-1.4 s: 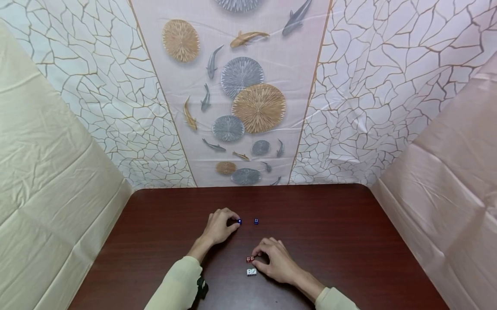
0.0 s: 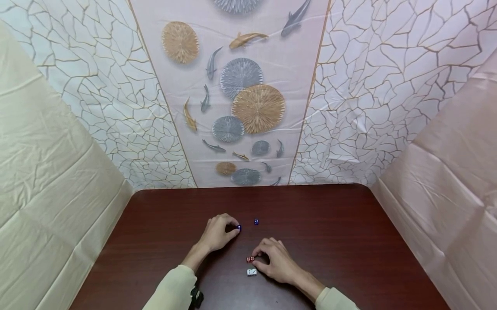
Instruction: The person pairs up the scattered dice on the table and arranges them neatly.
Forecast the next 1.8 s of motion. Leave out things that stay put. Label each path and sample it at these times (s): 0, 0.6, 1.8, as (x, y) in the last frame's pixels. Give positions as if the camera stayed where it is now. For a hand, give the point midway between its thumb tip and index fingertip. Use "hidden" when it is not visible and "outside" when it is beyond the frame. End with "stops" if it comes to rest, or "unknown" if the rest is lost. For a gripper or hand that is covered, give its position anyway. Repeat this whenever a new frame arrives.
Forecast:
blue die: (238, 228) (240, 235) (247, 249)
left hand: (244, 227) (245, 234) (252, 249)

